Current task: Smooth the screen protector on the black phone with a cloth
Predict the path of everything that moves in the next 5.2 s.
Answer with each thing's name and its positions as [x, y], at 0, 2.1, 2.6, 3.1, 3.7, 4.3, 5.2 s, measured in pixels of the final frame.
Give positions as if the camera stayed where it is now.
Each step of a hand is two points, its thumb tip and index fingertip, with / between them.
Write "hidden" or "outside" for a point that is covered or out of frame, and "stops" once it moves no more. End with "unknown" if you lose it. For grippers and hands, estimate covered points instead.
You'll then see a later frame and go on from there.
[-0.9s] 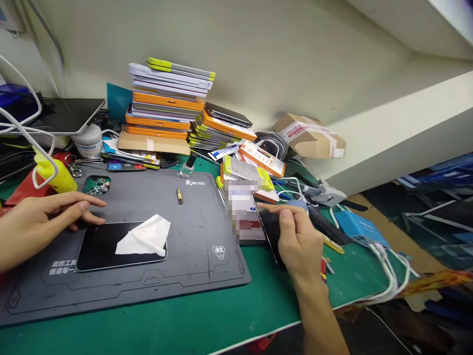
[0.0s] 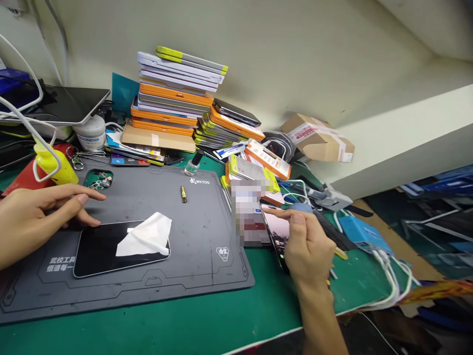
white cleaning cloth: [148, 237] [148, 237] [148, 237] [148, 237] [149, 245] [142, 236] [140, 247]
right hand: [298, 216]/[277, 216] [303, 214]/[279, 213] [302, 214]/[278, 213] [289, 228]/[269, 218] [141, 320]/[140, 249] [139, 328]/[143, 237] [147, 319]/[145, 245]

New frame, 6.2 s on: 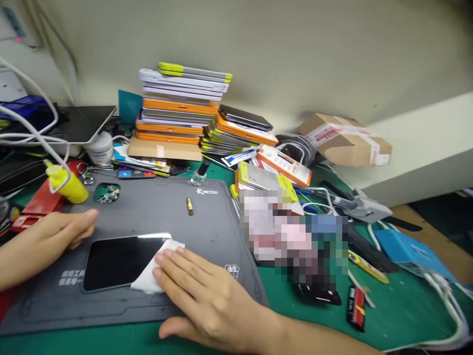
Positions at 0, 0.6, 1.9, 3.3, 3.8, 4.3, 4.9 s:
white cleaning cloth: [154, 270] [90, 271] [146, 242] [150, 249] [157, 253] [162, 260] [102, 257]
right hand: [159, 340]/[155, 273] outside/[75, 281] [145, 303]/[139, 250] [157, 284]/[140, 257] [161, 285]/[145, 261] [171, 279]/[139, 275] [92, 312]/[90, 266]

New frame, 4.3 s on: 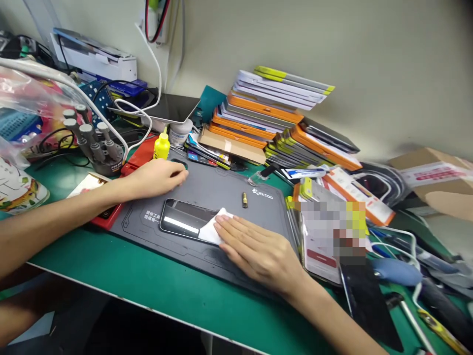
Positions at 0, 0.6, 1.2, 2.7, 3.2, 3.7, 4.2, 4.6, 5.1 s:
white cleaning cloth: [214, 229] [163, 211] [218, 234] [226, 233] [220, 230] [219, 236] [240, 228] [238, 216] [238, 229]
left hand: [188, 178]/[177, 189] [185, 174]/[177, 186] [184, 178]/[173, 186] [197, 234]/[209, 208] [196, 230]/[207, 210] [196, 233]/[205, 211] [196, 233]/[203, 210] [191, 228]/[203, 207] [191, 226]/[204, 207]
right hand: [225, 242]/[213, 224] [167, 237]/[165, 208] [232, 245]/[217, 233] [232, 246]/[227, 227] [227, 255]/[222, 229] [223, 265]/[218, 234] [246, 226]/[239, 213] [245, 229]/[238, 219] [249, 234]/[238, 229]

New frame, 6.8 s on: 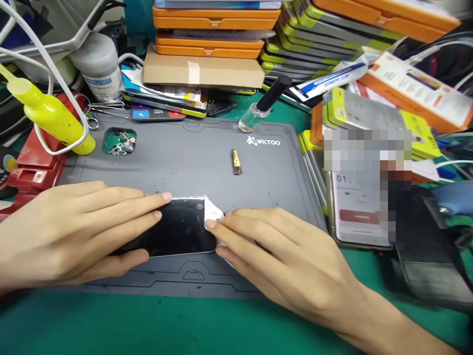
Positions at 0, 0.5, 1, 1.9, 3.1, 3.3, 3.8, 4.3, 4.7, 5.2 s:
left hand: [136, 242]/[161, 213] [144, 255]/[160, 220] [144, 253]/[164, 225] [145, 251]/[160, 220] [149, 265]/[160, 223] [149, 265]/[162, 219] [146, 261]/[160, 219] [142, 270]/[155, 222] [144, 264]/[156, 221] [145, 262]/[160, 223]
right hand: [226, 240]/[213, 228] [229, 250]/[213, 236] [235, 268]/[214, 251] [216, 245]/[203, 232] [237, 262]/[212, 243] [237, 268]/[212, 245] [248, 278]/[211, 243] [220, 250]/[207, 243] [225, 257]/[210, 246] [228, 255]/[212, 247]

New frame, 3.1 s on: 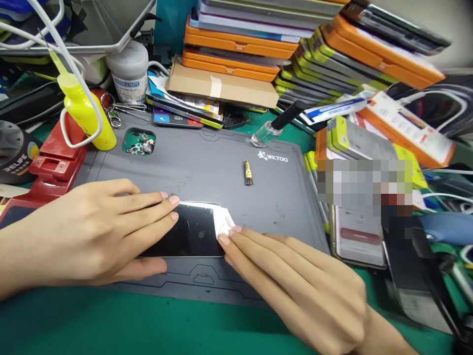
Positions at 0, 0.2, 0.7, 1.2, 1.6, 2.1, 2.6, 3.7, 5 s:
white cleaning cloth: [224, 225] [222, 224] [220, 223] [224, 222] [225, 224] [225, 225] [224, 223] [225, 237] [234, 245]
right hand: [249, 268]/[225, 247] [250, 273]/[225, 248] [262, 284]/[225, 246] [234, 254]/[221, 247] [237, 262]/[223, 250] [240, 260]/[226, 250] [234, 255]/[224, 242] [227, 268]/[208, 237] [248, 274]/[221, 255]

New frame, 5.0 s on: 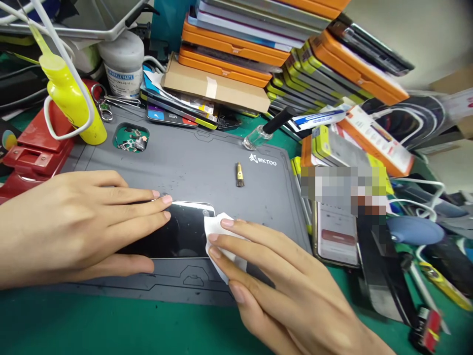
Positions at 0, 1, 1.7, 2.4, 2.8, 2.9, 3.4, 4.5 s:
white cleaning cloth: [224, 247] [197, 248] [220, 218] [215, 213] [224, 221] stops
left hand: [148, 263]/[177, 221] [151, 219]/[170, 216] [129, 158]/[148, 170] [145, 214]/[158, 202] [144, 273]/[173, 217] [146, 266]/[173, 210] [146, 262]/[147, 202] [140, 256]/[127, 198]
right hand: [237, 275]/[211, 257] [199, 282]/[175, 257] [218, 242]/[210, 204] [200, 251]/[180, 227] [201, 253]/[191, 222] [205, 256]/[198, 210] [208, 257]/[206, 204] [209, 255]/[207, 210]

